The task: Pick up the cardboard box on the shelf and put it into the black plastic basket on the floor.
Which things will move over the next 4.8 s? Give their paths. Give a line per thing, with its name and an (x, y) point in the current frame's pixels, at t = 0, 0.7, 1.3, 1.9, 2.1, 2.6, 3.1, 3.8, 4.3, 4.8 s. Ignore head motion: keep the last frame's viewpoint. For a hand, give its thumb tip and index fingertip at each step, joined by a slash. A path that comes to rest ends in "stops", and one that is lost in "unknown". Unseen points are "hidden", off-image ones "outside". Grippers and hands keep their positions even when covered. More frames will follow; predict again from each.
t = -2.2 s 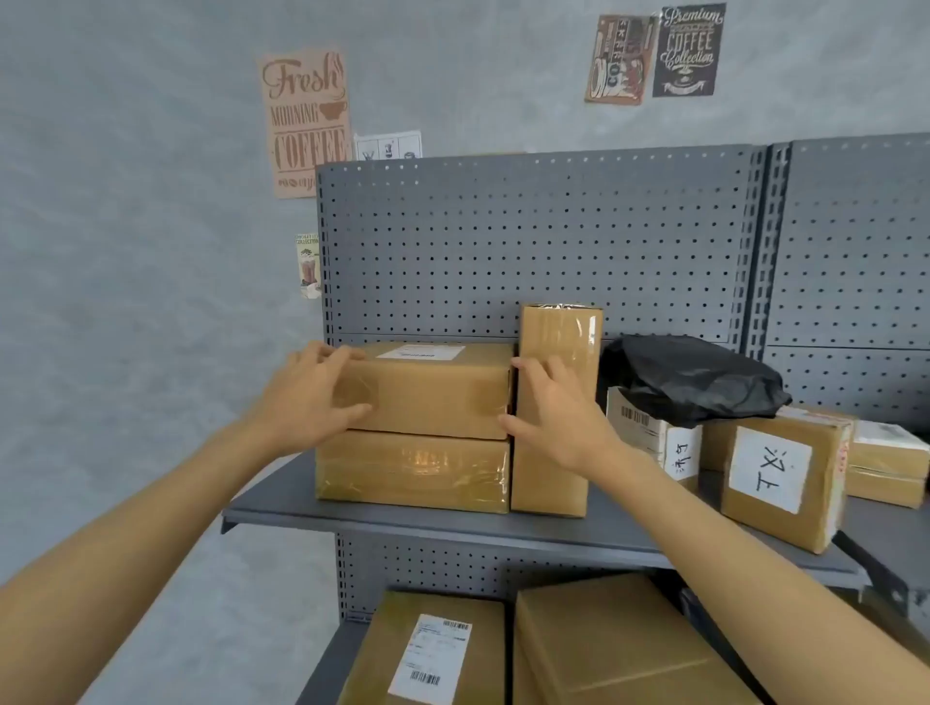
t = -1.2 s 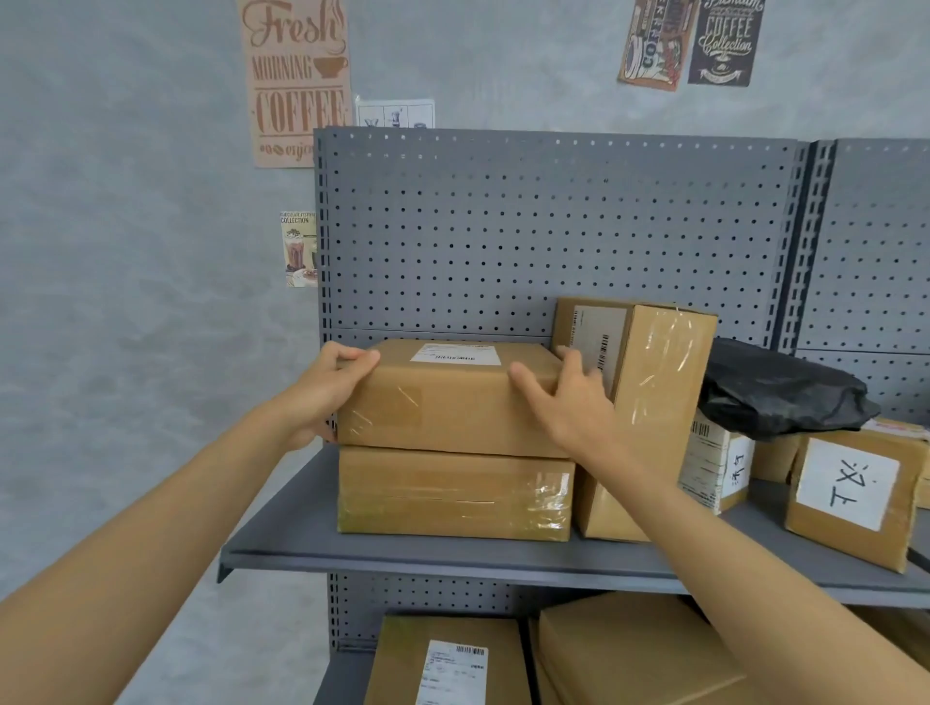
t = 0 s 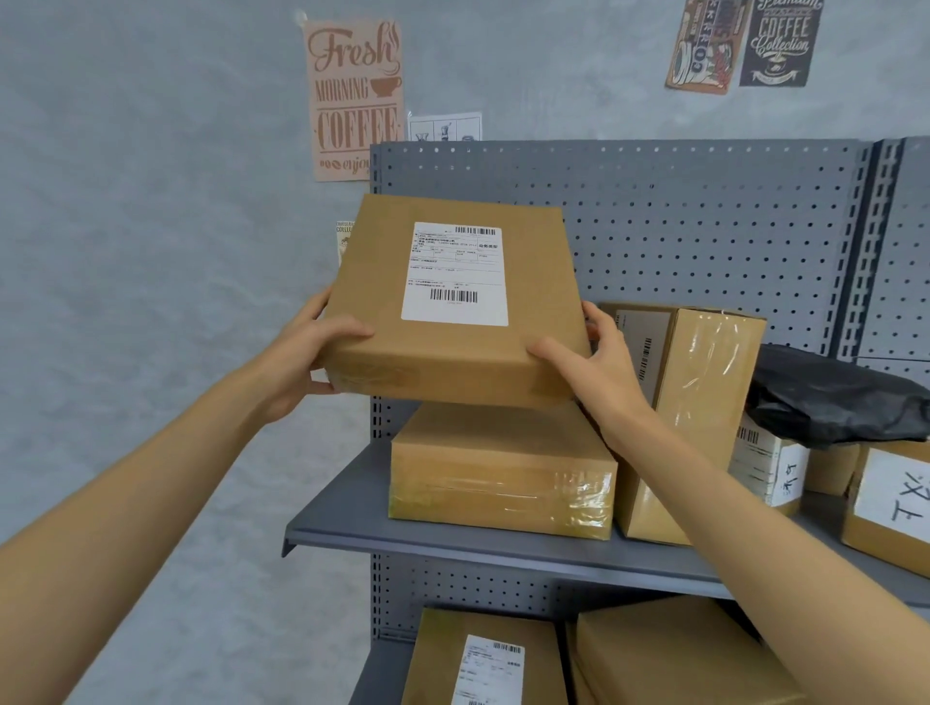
flat cardboard box with central shipping label: (453, 298) (422, 351) (235, 370) (256, 429) (290, 438) (356, 449) (396, 456) stops
flat cardboard box with yellow tape and handwritten note: (503, 472) (503, 472) (503, 472) (503, 472) (503, 472) (503, 472) (581, 468) (602, 468) (619, 393) (617, 386)
left hand: (376, 328)/(361, 282) (344, 318)/(344, 320) (159, 334)/(160, 343) (207, 389)/(213, 403) (244, 400)/(251, 413) (306, 423)/(297, 426) (500, 440)/(477, 374) (556, 462)/(516, 406) (541, 327)/(515, 314) (539, 328)/(507, 293)
right hand: (530, 337)/(581, 296) (524, 339)/(559, 325) (359, 360)/(396, 340) (371, 413)/(406, 398) (399, 420)/(432, 407) (456, 445)/(473, 422) (587, 434)/(628, 413) (641, 486)/(684, 436) (680, 318)/(749, 296) (684, 297)/(729, 278)

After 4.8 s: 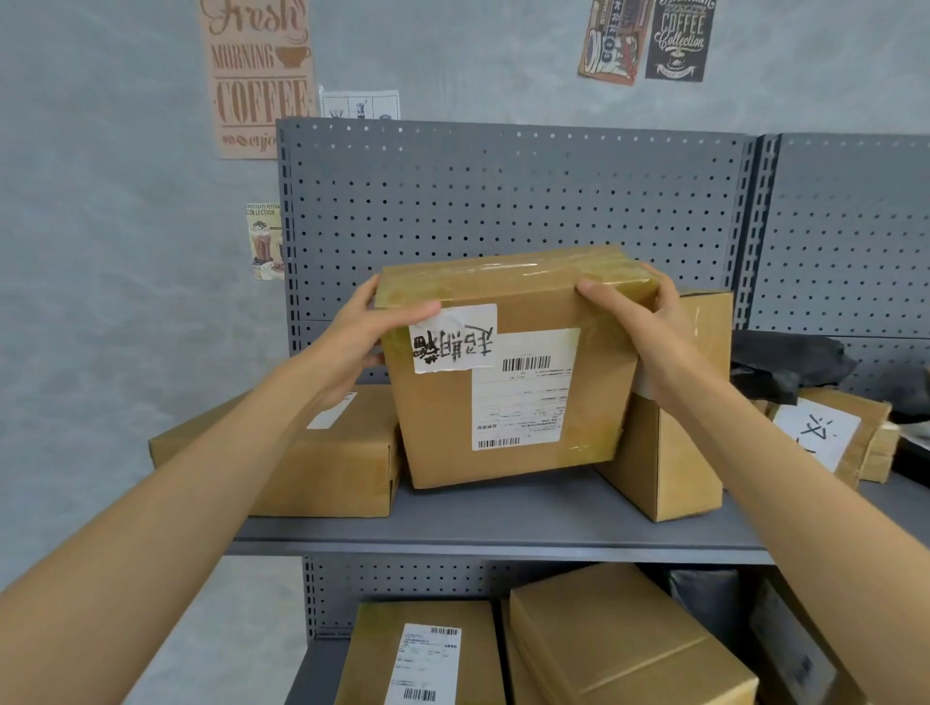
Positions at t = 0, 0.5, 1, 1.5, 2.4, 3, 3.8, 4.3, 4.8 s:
flat cardboard box with yellow tape and handwritten note: (511, 368) (473, 318) (384, 179) (436, 161) (567, 205) hidden hidden hidden hidden
left hand: (442, 312)/(416, 277) (400, 303)/(363, 239) (336, 265)/(336, 278) (384, 291)/(381, 312) (478, 368)/(394, 240) unknown
right hand: (580, 279)/(626, 260) (544, 222)/(630, 186) (432, 274)/(559, 272) (449, 271)/(542, 259) (638, 355)/(838, 195) unknown

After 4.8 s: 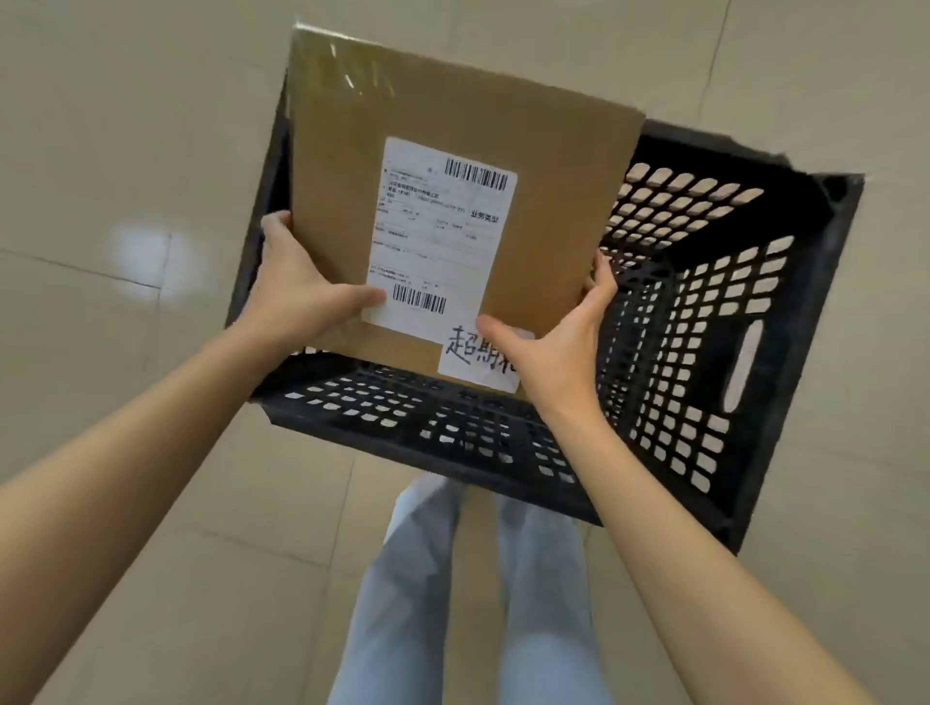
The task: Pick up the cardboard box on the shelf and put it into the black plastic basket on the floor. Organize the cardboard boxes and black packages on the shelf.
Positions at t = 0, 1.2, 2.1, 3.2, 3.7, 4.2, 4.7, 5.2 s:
flat cardboard box with yellow tape and handwritten note: (453, 218) (452, 278) (349, 354) hidden hidden hidden hidden hidden
left hand: (385, 287)/(302, 215) (410, 294)/(348, 245) (153, 306)/outside unknown
right hand: (480, 320)/(590, 250) (463, 329)/(540, 286) (257, 323)/(295, 99) unknown

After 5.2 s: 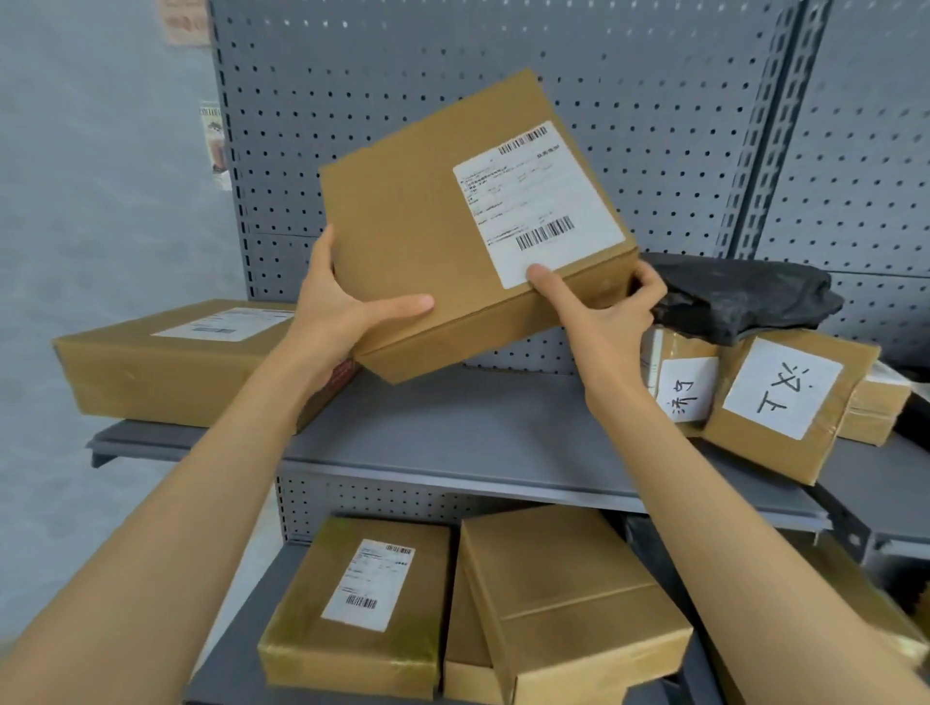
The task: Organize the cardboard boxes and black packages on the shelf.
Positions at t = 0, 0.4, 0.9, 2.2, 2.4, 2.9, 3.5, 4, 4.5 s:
cardboard box with corner shipping label: (472, 225) (462, 257) (443, 370) (421, 382) stops
black plastic package with torn label: (738, 295) (738, 295) (738, 295) (688, 291) (694, 233) (608, 198) (486, 257) (486, 322) (481, 324)
left hand: (429, 302)/(340, 219) (418, 287)/(350, 199) (413, 358)/(389, 303) (669, 345)/(621, 280) (663, 333)/(619, 271) (621, 279)/(533, 201) (475, 319)/(440, 236) (469, 318)/(436, 269) (668, 350)/(640, 268)
right hand: (529, 269)/(622, 250) (545, 309)/(587, 302) (519, 365)/(557, 375) (724, 315)/(698, 268) (755, 268)/(766, 220) (662, 235)/(687, 211) (491, 341)/(530, 260) (498, 320)/(532, 300) (668, 335)/(705, 290)

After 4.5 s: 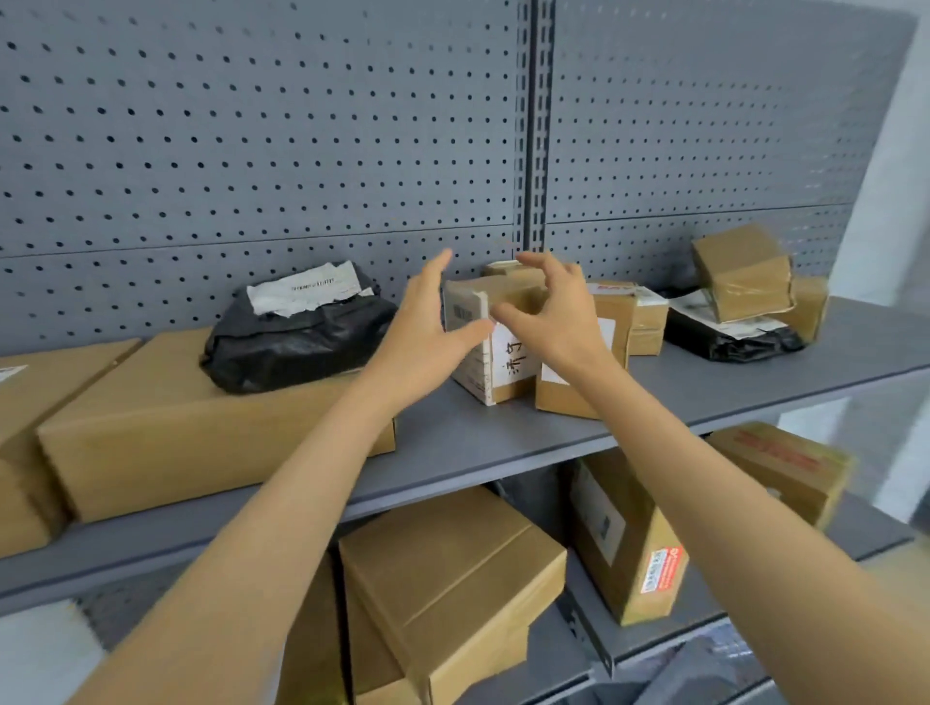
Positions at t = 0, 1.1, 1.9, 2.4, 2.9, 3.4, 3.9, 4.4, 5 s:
small cardboard box with white label-covered face: (491, 337) (541, 326) (549, 266) (587, 197) (581, 205) (478, 332) (478, 315) (531, 317) (531, 317)
small cardboard box with red-lettered tape and handwritten notes: (589, 356) (589, 356) (589, 356) (589, 356) (589, 356) (589, 356) (589, 356) (590, 351) (547, 330)
left hand: (493, 317)/(450, 241) (523, 377)/(450, 349) (489, 316)/(471, 259) (494, 237)/(465, 138) (515, 248)/(494, 203) (443, 332)/(419, 327) (431, 319)/(421, 298) (629, 284)/(608, 241) (559, 284)/(555, 294)
right hand: (490, 302)/(513, 252) (517, 313)/(542, 278) (533, 301)/(560, 285) (563, 258)/(598, 212) (529, 281)/(550, 261) (478, 375)/(476, 359) (466, 355)/(479, 319) (649, 289)/(683, 268) (634, 312)/(630, 309)

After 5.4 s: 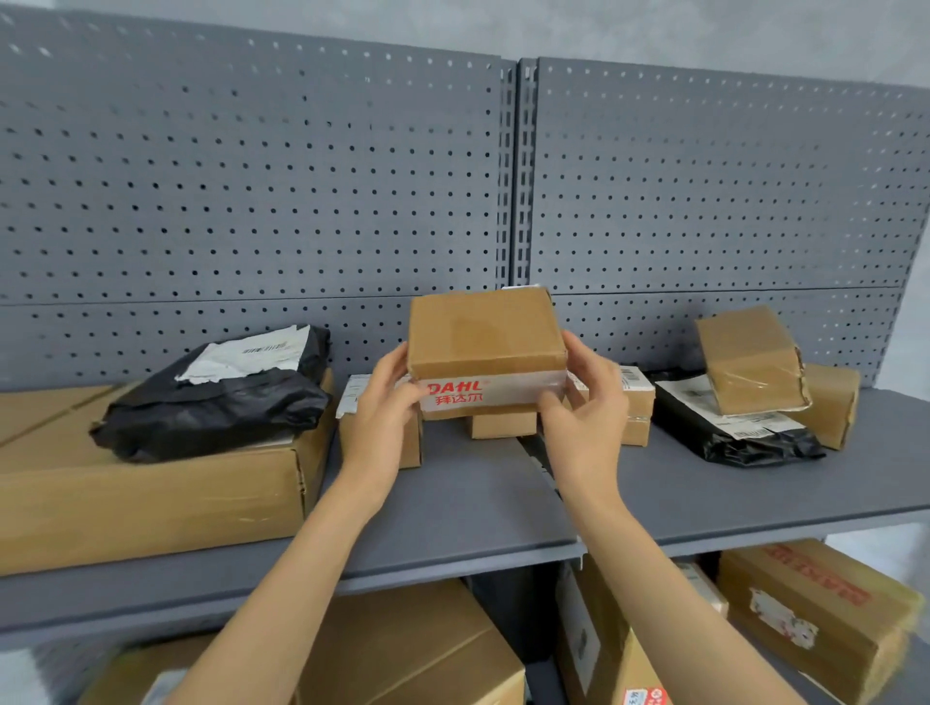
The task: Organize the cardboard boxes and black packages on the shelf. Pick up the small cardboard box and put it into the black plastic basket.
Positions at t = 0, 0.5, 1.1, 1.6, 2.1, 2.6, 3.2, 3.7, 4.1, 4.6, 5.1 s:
small cardboard box with red-lettered tape and handwritten notes: (485, 350) (485, 379) (464, 371) (470, 387) (577, 370) outside hidden hidden hidden hidden hidden
left hand: (427, 382)/(427, 340) (471, 427)/(415, 334) (464, 432)/(419, 343) (422, 432)/(428, 348) (504, 407)/(499, 317) outside unknown
right hand: (549, 393)/(557, 332) (550, 429)/(557, 372) (508, 377)/(564, 324) (536, 366)/(525, 358) (573, 448)/(651, 349) unknown

